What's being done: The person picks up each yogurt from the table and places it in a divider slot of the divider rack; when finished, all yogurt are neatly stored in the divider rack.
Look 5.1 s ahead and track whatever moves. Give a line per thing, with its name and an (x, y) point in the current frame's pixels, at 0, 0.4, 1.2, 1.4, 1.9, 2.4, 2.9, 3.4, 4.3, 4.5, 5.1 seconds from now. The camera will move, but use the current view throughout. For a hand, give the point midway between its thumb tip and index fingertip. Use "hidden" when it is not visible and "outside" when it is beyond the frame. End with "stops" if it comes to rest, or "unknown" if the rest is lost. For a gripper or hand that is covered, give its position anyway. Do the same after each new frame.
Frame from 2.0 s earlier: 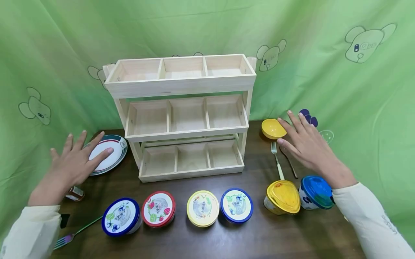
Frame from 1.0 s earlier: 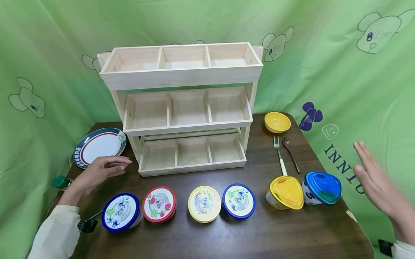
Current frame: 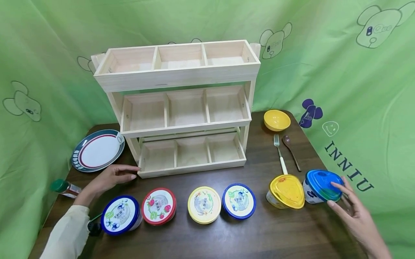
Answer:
yogurt cup with blue triangular lid: (323, 186) (321, 187) (332, 176) (337, 167) (317, 153) (289, 149) (267, 148) (254, 135) (250, 109) (249, 104) (242, 99)
right hand: (337, 193) (332, 193) (346, 181) (351, 172) (329, 162) (301, 159) (280, 158) (267, 145) (263, 115) (262, 110) (255, 105)

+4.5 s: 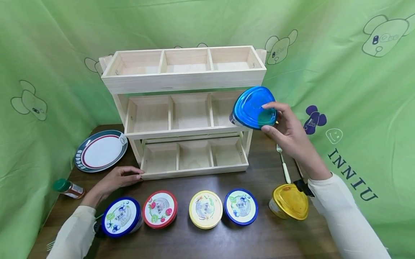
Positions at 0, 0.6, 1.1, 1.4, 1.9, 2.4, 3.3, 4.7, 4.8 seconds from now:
yogurt cup with blue triangular lid: (254, 109) (247, 104) (243, 105) (242, 106) (237, 108) stops
right hand: (267, 116) (259, 110) (254, 110) (252, 110) (245, 112) (279, 114) (325, 160) (302, 206) (301, 208)

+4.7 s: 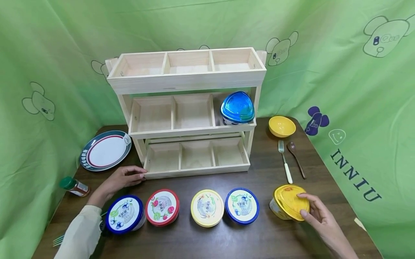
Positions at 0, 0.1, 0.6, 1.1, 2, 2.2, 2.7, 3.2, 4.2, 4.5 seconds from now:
yogurt cup with yellow triangular lid: (290, 202) (290, 202) (292, 204) (308, 190) (302, 153) (288, 154) (247, 158) (224, 140) (202, 109) (198, 109)
right hand: (303, 206) (302, 208) (305, 210) (322, 196) (314, 160) (300, 160) (260, 165) (238, 146) (212, 113) (205, 112)

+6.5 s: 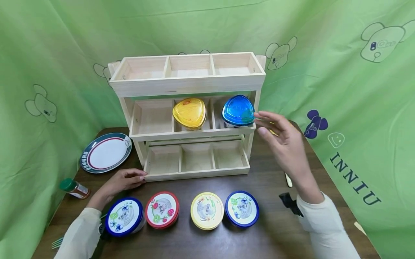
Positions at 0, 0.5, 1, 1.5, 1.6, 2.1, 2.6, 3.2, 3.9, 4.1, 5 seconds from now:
round blueberry yogurt cup with blue-rimmed lid: (242, 209) (242, 209) (242, 209) (242, 209) (242, 209) (242, 209) (242, 208) (260, 196) (274, 169) (273, 162) (231, 157)
right hand: (263, 121) (291, 151) (283, 180) (263, 202) (260, 204) (251, 208) (250, 208) (269, 196) (287, 169) (286, 161) (243, 156)

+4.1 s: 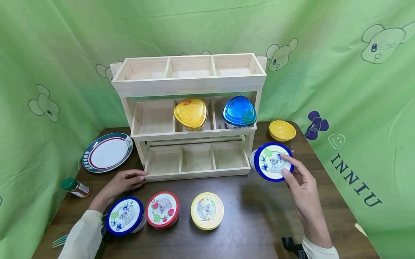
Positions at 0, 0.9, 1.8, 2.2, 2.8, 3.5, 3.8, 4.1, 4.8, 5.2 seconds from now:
round blueberry yogurt cup with blue-rimmed lid: (273, 162) (232, 157) (193, 156) (175, 150) (157, 126) (143, 116) (145, 116) (147, 117) stops
right hand: (286, 162) (243, 156) (203, 155) (186, 148) (167, 125) (150, 116) (151, 116) (151, 119) (158, 142) (193, 152)

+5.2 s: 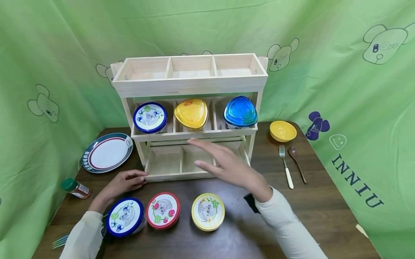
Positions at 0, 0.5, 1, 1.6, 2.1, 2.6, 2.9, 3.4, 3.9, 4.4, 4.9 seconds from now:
round yogurt cup with yellow-rimmed lid: (208, 212) (208, 212) (208, 212) (208, 212) (208, 213) (227, 211) (253, 197) (271, 174) (255, 157) (239, 154) (233, 152)
right hand: (194, 153) (237, 155) (241, 184) (223, 203) (216, 208) (236, 207) (264, 194) (285, 172) (269, 155) (251, 152) (244, 150)

